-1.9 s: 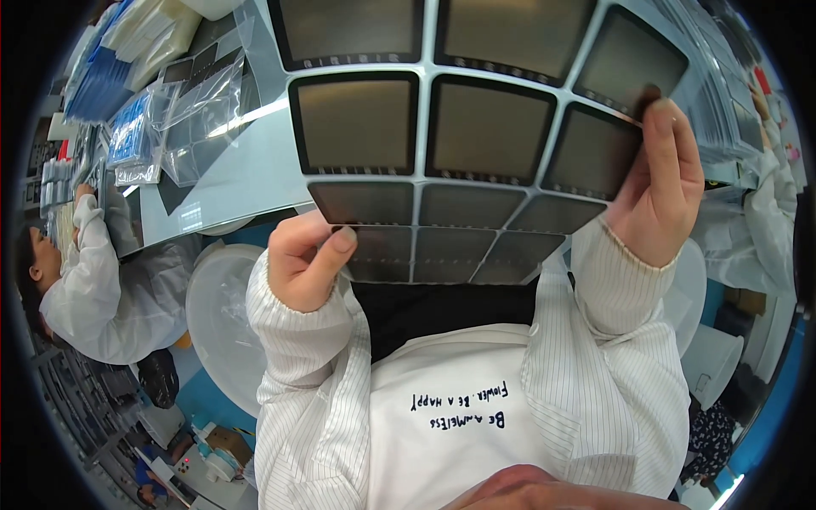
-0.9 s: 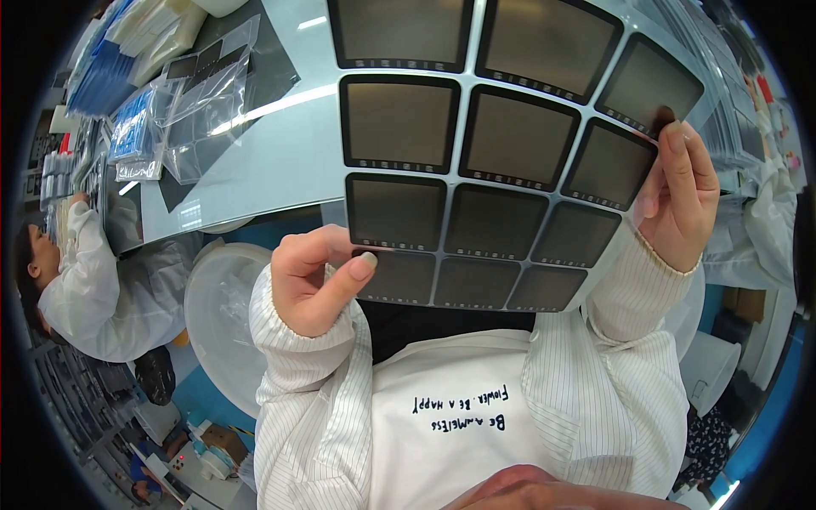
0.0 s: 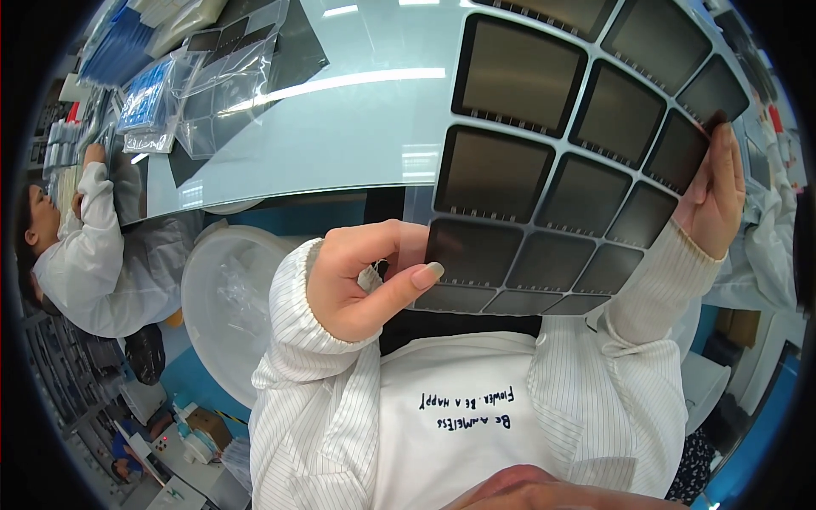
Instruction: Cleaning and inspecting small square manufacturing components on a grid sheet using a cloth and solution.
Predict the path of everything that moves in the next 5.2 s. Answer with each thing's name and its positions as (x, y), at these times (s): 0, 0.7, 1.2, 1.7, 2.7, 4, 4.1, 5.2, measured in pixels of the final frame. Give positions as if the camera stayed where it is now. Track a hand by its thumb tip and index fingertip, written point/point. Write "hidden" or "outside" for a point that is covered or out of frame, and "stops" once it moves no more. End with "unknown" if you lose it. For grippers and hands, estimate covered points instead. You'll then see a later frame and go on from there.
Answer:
clear sheet with grid of dark panels: (584, 191) (551, 149) (494, 129) (487, 57) (614, 60) (483, 81) stops
small dark square panel: hidden hidden (469, 305) (460, 224) (571, 185) (483, 198) stops
left hand: (426, 271)/(439, 252) (376, 250)/(394, 228) (321, 235)/(337, 213) (291, 220)/(315, 197) (399, 187)/(395, 217) (364, 205)/(364, 234) (365, 211)/(363, 236) (371, 216)/(361, 236)
right hand: (723, 143)/(714, 113) (722, 103)/(710, 66) (700, 55)/(672, 34) unknown

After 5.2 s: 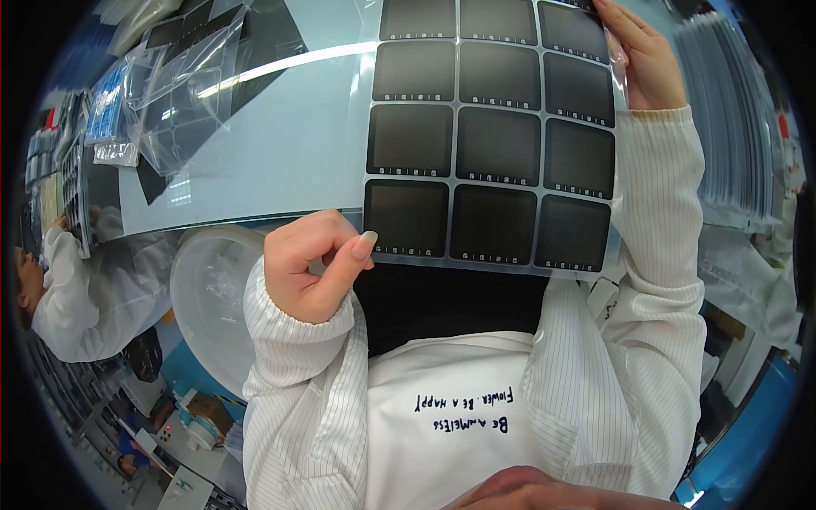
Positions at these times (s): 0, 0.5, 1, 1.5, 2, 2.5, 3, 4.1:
clear sheet with grid of dark panels: (498, 82) (481, 82) (486, 81) (468, 69) (523, 100) (508, 133) (498, 129) (507, 61)
small dark square panel: (492, 224) (478, 209) (487, 197) (459, 201) (427, 219) (309, 275) hidden hidden
clear sheet with a few spare panels: (191, 87) (191, 87) (191, 87) (191, 87) (191, 87) (191, 87) (191, 87) (203, 62)
left hand: (366, 240)/(356, 260) (374, 230)/(351, 254) (465, 247)/(406, 226) (460, 218)/(404, 216) (394, 214)/(378, 226) (288, 264)/(281, 278) (288, 199)/(296, 197) (162, 55)/(137, 86)
right hand: outside/(588, 3) outside/(574, 17) (564, 225)/(556, 219) (513, 225)/(509, 223) (565, 239)/(553, 236) (545, 282)/(540, 277) (535, 283)/(530, 281) (574, 194)/(576, 162)

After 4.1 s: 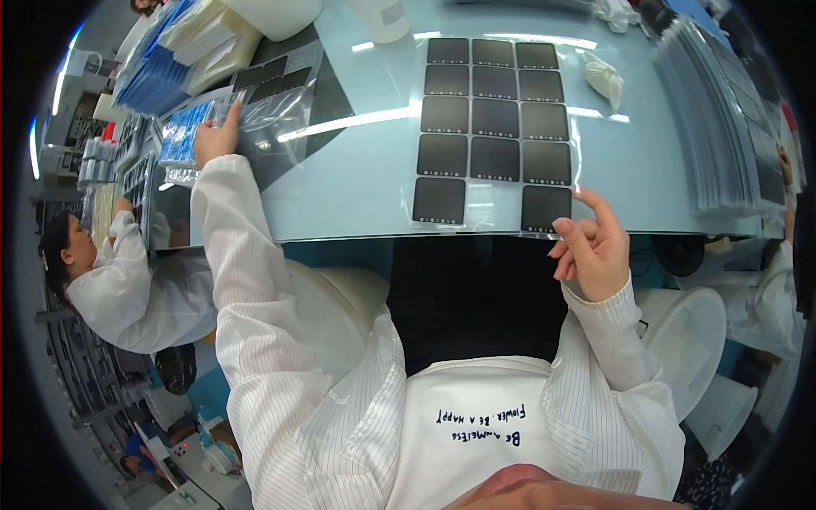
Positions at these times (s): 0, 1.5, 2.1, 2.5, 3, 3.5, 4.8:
small dark square panel: hidden (493, 330) (561, 268) (497, 212) (496, 203) (493, 205) (507, 199)
clear sheet with a few spare panels: (268, 117) (398, 371) (262, 129) (279, 129) stops
white wadded cloth: (604, 80) (604, 80) (604, 80) (604, 80) (604, 80) (604, 80) (579, 66)
left hand: (235, 105)/(210, 127) (402, 376)/(466, 352) (177, 145)/(201, 132) (230, 130)/(176, 130) (411, 211)/(418, 162) (417, 220)/(416, 158) (384, 20)/outside
right hand: (565, 221)/(569, 195) (496, 377)/(476, 300) (542, 300)/(556, 230) (500, 238)/(509, 196) (500, 232)/(510, 200) (495, 237)/(506, 203) (572, 76)/(583, 53)

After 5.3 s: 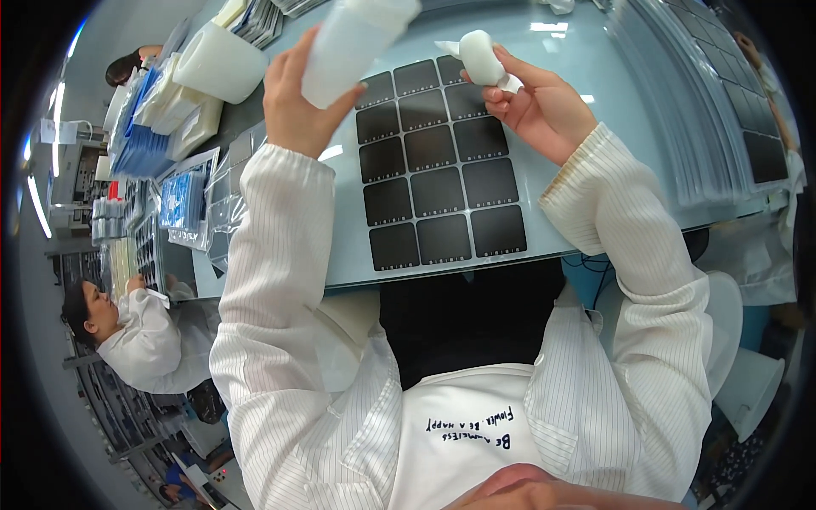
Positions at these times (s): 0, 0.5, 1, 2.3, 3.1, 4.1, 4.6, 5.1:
white wadded cloth: (482, 59) (470, 61) (460, 72) (486, 53) (429, 114) (374, 153) (490, 81) (454, 221)
translucent squeeze bottle: (351, 45) (344, 98) (332, 101) (251, 73) (289, 97) stops
left hand: (350, 85)/(311, 29) (320, 135)/(324, 73) (296, 126)/(311, 72) (293, 75)/(249, 78) (362, 254)/(366, 215) (371, 255)/(372, 216) (365, 244)/(364, 209) (363, 239)/(361, 206)
right hand: (497, 48)/(475, 63) (485, 46)/(455, 56) (477, 56)/(451, 67) (479, 56)/(484, 40) (441, 122)/(435, 98) (386, 144)/(377, 120) (471, 109)/(479, 90) (471, 225)/(474, 201)

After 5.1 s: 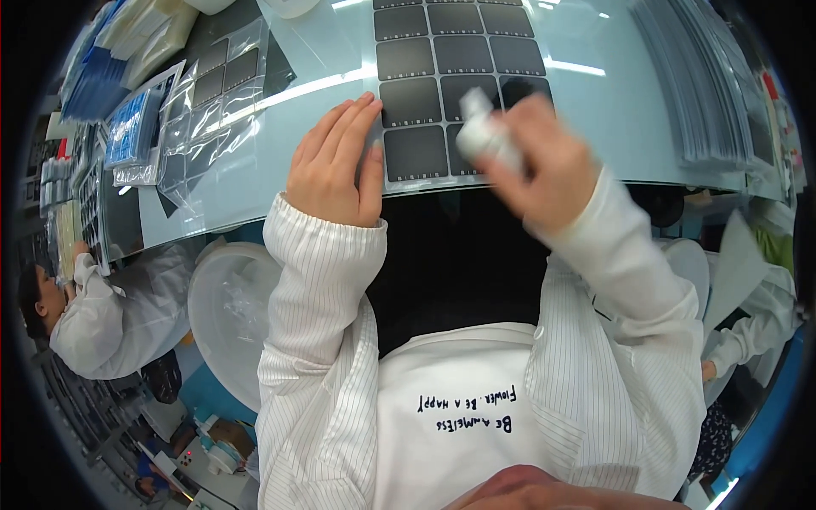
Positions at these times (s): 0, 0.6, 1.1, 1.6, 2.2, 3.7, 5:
clear sheet with grid of dark panels: (463, 59) (463, 59) (463, 59) (463, 59) (463, 59) (515, 32) (723, 61)
small dark square panel: (469, 149) (469, 149) (469, 149) (469, 149) (469, 149) (583, 108) hidden
white wadded cloth: (485, 135) (563, 123) (383, 177) (416, 82) (478, 128) hidden (599, 36)
left hand: (370, 148)/(373, 107) (374, 144)/(376, 104) (344, 144)/(361, 98) (342, 144)/(357, 88) (348, 145)/(357, 93) (367, 159)/(353, 107) (375, 152)/(365, 121)
right hand: (503, 141)/(510, 116) (548, 137)/(559, 115) (396, 187)/(398, 153) (412, 118)/(422, 88) (494, 140)/(498, 107) (632, 110)/(631, 84) outside

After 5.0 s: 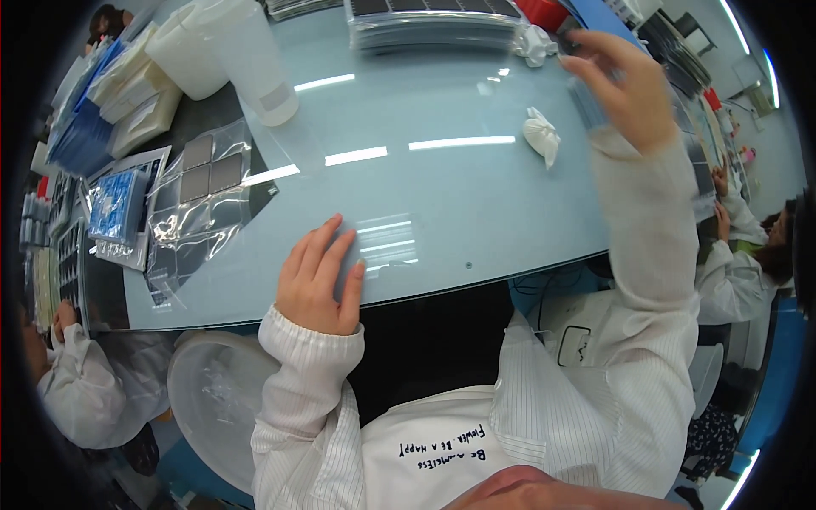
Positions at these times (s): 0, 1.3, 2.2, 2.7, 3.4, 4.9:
clear sheet with grid of dark panels: (433, 6) (431, 293) (438, 270) (436, 272) (437, 281) (440, 270)
left hand: (355, 265)/(344, 236) (333, 229)/(327, 201) (342, 262)/(341, 253) (340, 265)/(337, 257) (327, 263)/(328, 255) (323, 275)/(325, 292)
right hand: (582, 63)/(587, 37) (518, 302)/(500, 307) (531, 218)/(519, 216) (536, 221)/(526, 218) (544, 240)/(533, 236) (579, 207)/(578, 176)

